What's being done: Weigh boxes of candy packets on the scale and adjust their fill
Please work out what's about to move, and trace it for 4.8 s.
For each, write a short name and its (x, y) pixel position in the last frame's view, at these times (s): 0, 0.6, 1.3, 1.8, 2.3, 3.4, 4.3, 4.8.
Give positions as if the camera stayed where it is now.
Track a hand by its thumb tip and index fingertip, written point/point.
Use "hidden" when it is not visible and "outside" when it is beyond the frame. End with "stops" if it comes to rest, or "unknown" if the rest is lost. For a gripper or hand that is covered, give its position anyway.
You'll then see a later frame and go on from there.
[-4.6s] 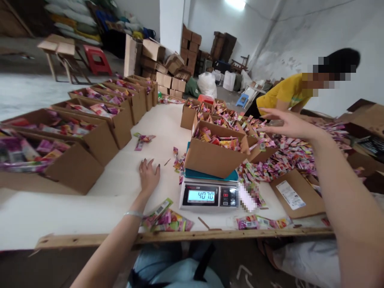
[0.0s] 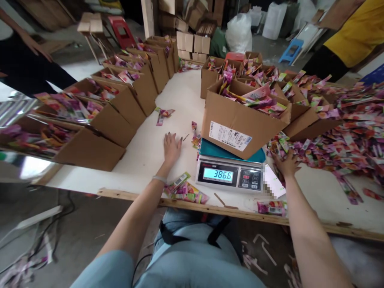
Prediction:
labeled cardboard box of candy packets: (243, 122) (243, 122) (243, 122) (243, 122) (243, 122) (243, 122) (70, 148) (96, 168)
small bunch of candy packets: (281, 150) (326, 130) (256, 95) (251, 97) (251, 97) (251, 97) hidden hidden
right hand: (273, 154)/(290, 151) (326, 139)/(325, 141) (245, 89)/(250, 58) (312, 50)/(316, 48) (296, 73)/(302, 68) (309, 65)/(321, 66) (129, 127)/(129, 134) (129, 146)/(127, 152)

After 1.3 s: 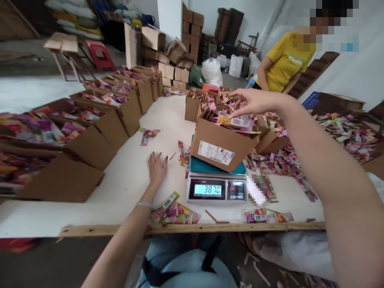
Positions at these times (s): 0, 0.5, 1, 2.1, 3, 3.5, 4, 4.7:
labeled cardboard box of candy packets: (223, 142) (223, 142) (223, 142) (223, 142) (72, 170) (80, 194) (52, 168) (52, 168)
right hand: (228, 117)/(229, 96) (266, 96)/(268, 94) (259, 107)/(262, 104) (266, 103)/(273, 104) (125, 148)/(122, 154) (122, 167)/(119, 173) (186, 164)/(177, 154) (280, 120)/(280, 119)

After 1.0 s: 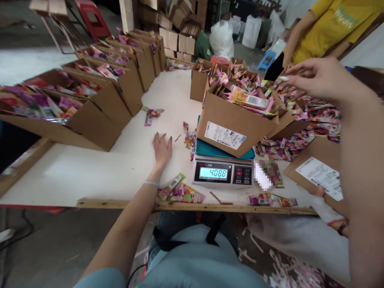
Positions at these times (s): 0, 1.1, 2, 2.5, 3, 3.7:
labeled cardboard box of candy packets: (236, 122) (236, 122) (59, 151) (81, 175) (45, 147) (45, 147)
right hand: (281, 81)/(284, 77) (290, 75)/(298, 77) (122, 128)/(121, 135) (122, 148)/(119, 155) (190, 147)/(180, 135) (305, 98)/(305, 97)

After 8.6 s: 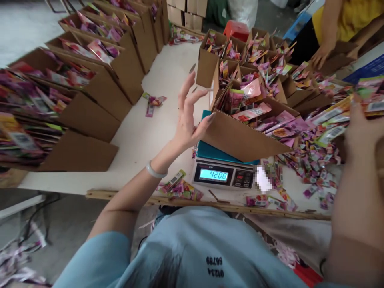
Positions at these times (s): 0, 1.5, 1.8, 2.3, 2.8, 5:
handful of purple candy packets: hidden (361, 85) (330, 106) (358, 73) hidden hidden
left hand: (209, 124)/(207, 93) (217, 124)/(217, 90) (219, 124)/(220, 90) (218, 123)/(217, 90) (183, 127)/(181, 107) unknown
right hand: (337, 93)/outside (366, 72)/(368, 73) (334, 98)/(334, 98) (333, 67)/(335, 71) (314, 96)/(323, 89) unknown

